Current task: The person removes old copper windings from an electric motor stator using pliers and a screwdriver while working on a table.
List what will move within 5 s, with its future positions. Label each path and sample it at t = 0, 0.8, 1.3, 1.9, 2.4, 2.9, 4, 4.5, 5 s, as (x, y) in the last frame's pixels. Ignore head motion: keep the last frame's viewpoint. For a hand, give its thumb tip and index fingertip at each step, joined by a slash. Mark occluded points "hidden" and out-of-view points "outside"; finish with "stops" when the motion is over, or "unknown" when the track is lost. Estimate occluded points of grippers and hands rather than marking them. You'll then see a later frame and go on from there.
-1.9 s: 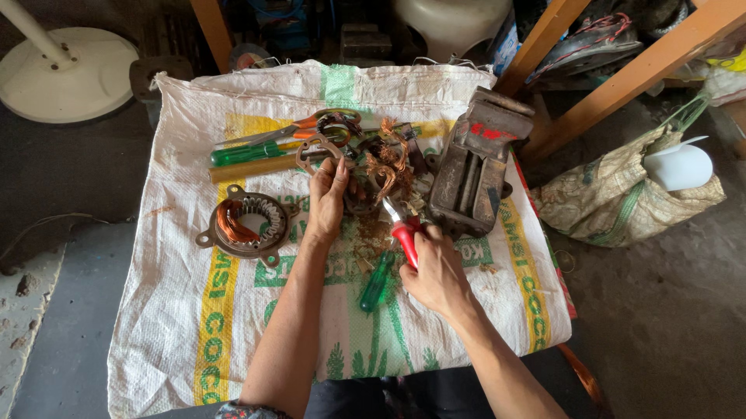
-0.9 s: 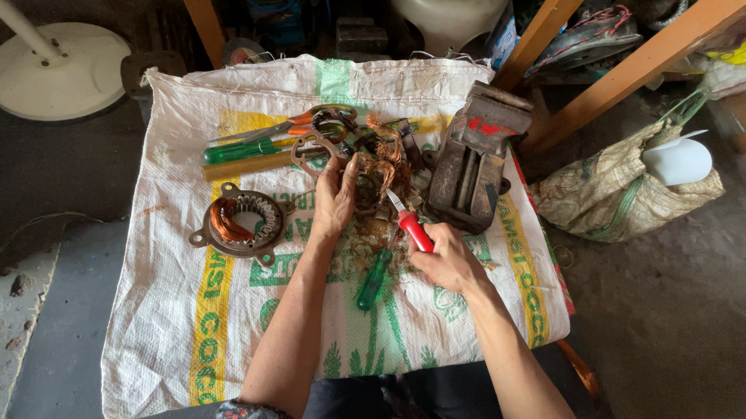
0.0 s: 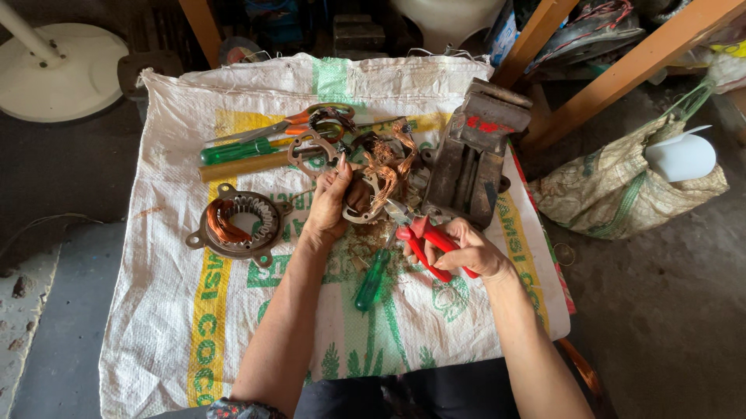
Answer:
red-handled pliers: (420, 233) (414, 228) (413, 233) (417, 222) (409, 220) (409, 223) (398, 247) (414, 222) (414, 229)
left hand: (346, 163)/(356, 178) (334, 160)/(346, 177) (324, 158)/(348, 170) (329, 158)/(352, 170) (335, 159)/(349, 173) (355, 161)/(356, 173) (355, 162)/(376, 174) (335, 159)/(345, 183) (323, 159)/(341, 178)
right hand: (444, 268)/(438, 265) (436, 261)/(420, 253) (431, 275)/(432, 251) (428, 268)/(434, 238) (420, 267)/(425, 246) (411, 254)/(416, 255) (429, 284)/(386, 251) (426, 258)/(424, 225) (429, 271)/(432, 239)

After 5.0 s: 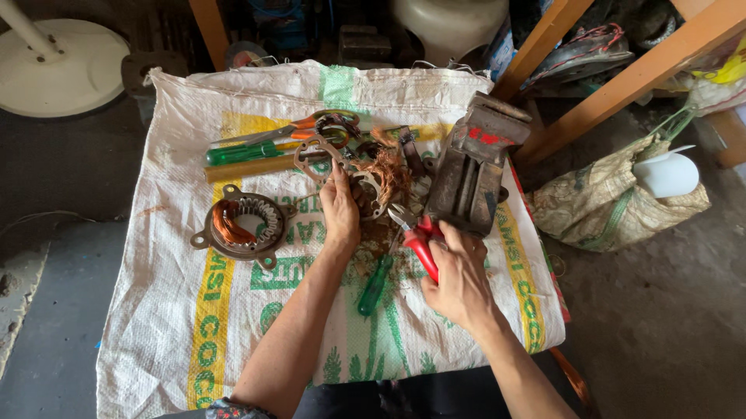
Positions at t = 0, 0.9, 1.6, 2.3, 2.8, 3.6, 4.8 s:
left hand: (334, 165)/(350, 184) (350, 169)/(357, 183) (340, 167)/(352, 181) (337, 164)/(349, 197) (328, 162)/(340, 195) (345, 162)/(353, 184) (345, 174)/(353, 176)
right hand: (433, 278)/(436, 247) (415, 266)/(423, 240) (405, 261)/(418, 240) (417, 268)/(428, 240) (427, 270)/(433, 254) (443, 275)/(432, 261) (430, 276)/(438, 243)

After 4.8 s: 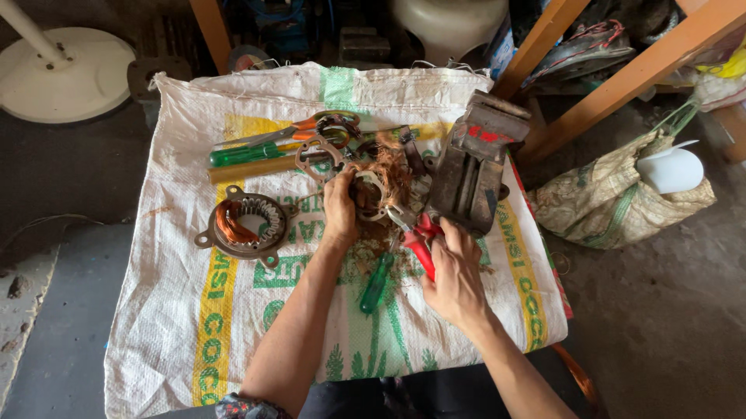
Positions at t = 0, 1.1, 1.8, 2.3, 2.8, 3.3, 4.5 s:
left hand: (344, 174)/(353, 176) (342, 164)/(349, 193) (333, 163)/(342, 194) (340, 166)/(347, 197) (337, 164)/(351, 183) (335, 162)/(343, 181) (352, 169)/(354, 199)
right hand: (431, 273)/(437, 240) (414, 271)/(406, 220) (424, 266)/(427, 264) (423, 259)/(435, 265) (425, 272)/(413, 257) (428, 285)/(424, 256) (431, 272)/(436, 246)

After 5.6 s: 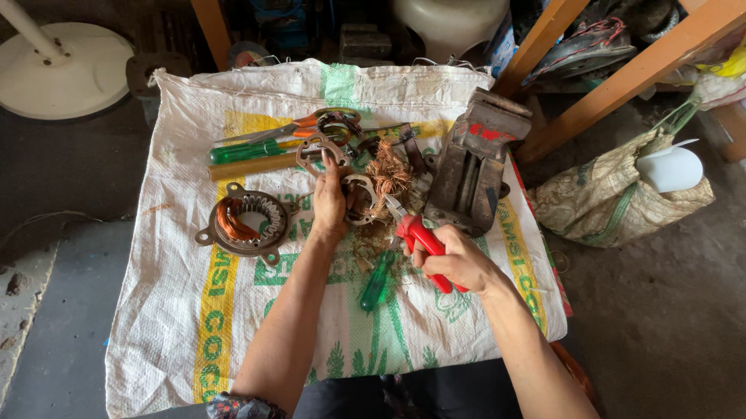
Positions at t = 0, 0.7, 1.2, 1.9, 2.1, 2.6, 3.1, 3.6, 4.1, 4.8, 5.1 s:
red-handled pliers: (414, 230) (430, 222) (407, 233) (406, 236) (406, 233) (406, 229) (412, 227) (413, 236) (414, 224) (405, 224) (406, 227)
left hand: (326, 160)/(350, 171) (324, 158)/(337, 182) (326, 161)/(339, 186) (341, 160)/(349, 190) (329, 160)/(344, 189) (314, 158)/(343, 172) (338, 163)/(345, 188) (344, 167)/(351, 169) (347, 168)/(345, 186) (339, 167)/(345, 186) (355, 171)/(349, 188)
right hand: (427, 271)/(426, 269) (434, 262)/(440, 227) (412, 273)/(421, 237) (413, 269)/(406, 232) (403, 261)/(406, 233) (402, 246)/(426, 264) (410, 243)/(406, 243) (423, 269)/(432, 254) (425, 264)/(434, 246) (419, 258)/(419, 249) (416, 260)/(422, 246)

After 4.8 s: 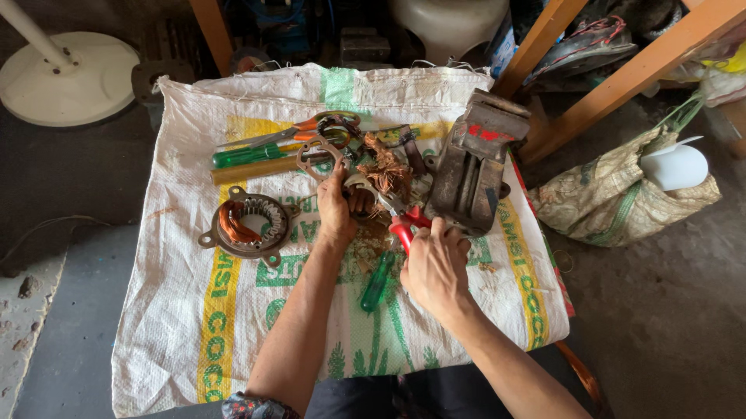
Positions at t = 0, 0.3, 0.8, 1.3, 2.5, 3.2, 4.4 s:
red-handled pliers: (406, 223) (407, 227) (409, 229) (411, 228) (421, 226) (418, 229) (417, 214)
left hand: (340, 167)/(347, 187) (356, 171)/(350, 188) (347, 161)/(351, 185) (338, 162)/(345, 184) (337, 162)/(346, 189) (329, 162)/(345, 181) (337, 161)/(347, 184)
right hand: (420, 258)/(420, 249) (417, 260)/(423, 246) (416, 258)/(419, 258) (417, 257)/(421, 258) (433, 258)/(430, 257) (433, 268)/(437, 236) (432, 231)/(435, 201)

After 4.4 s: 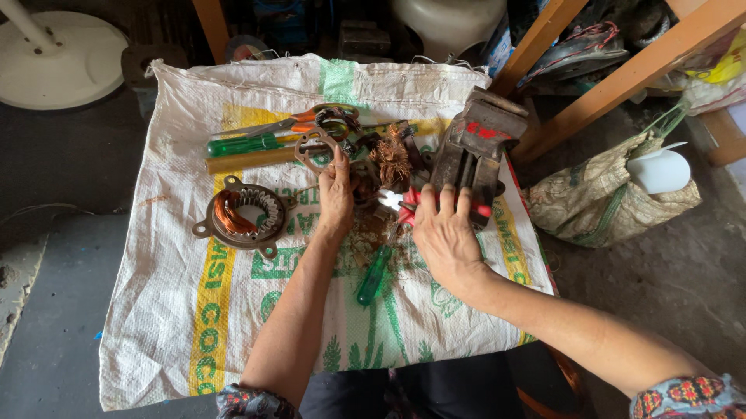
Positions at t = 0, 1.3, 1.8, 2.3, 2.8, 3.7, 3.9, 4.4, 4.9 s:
red-handled pliers: (417, 207) (450, 206) (416, 191) (417, 234) (402, 231) (408, 230) (406, 229) (413, 237) (419, 207)
tangled copper wire bundle: (392, 159) (414, 160) (404, 146) stops
left hand: (337, 152)/(346, 176) (324, 149)/(337, 177) (332, 150)/(343, 175) (350, 153)/(354, 174) (346, 155)/(351, 177) (361, 163)/(358, 179) (365, 156)/(369, 166) (360, 154)/(357, 174) (346, 154)/(358, 170)
right hand: (432, 225)/(436, 195) (458, 244)/(458, 242) (434, 226)/(435, 213) (424, 263)/(402, 238) (421, 248)/(401, 240) (428, 255)/(394, 230) (425, 258)/(393, 225) (423, 271)/(425, 263) (419, 243)/(408, 226)

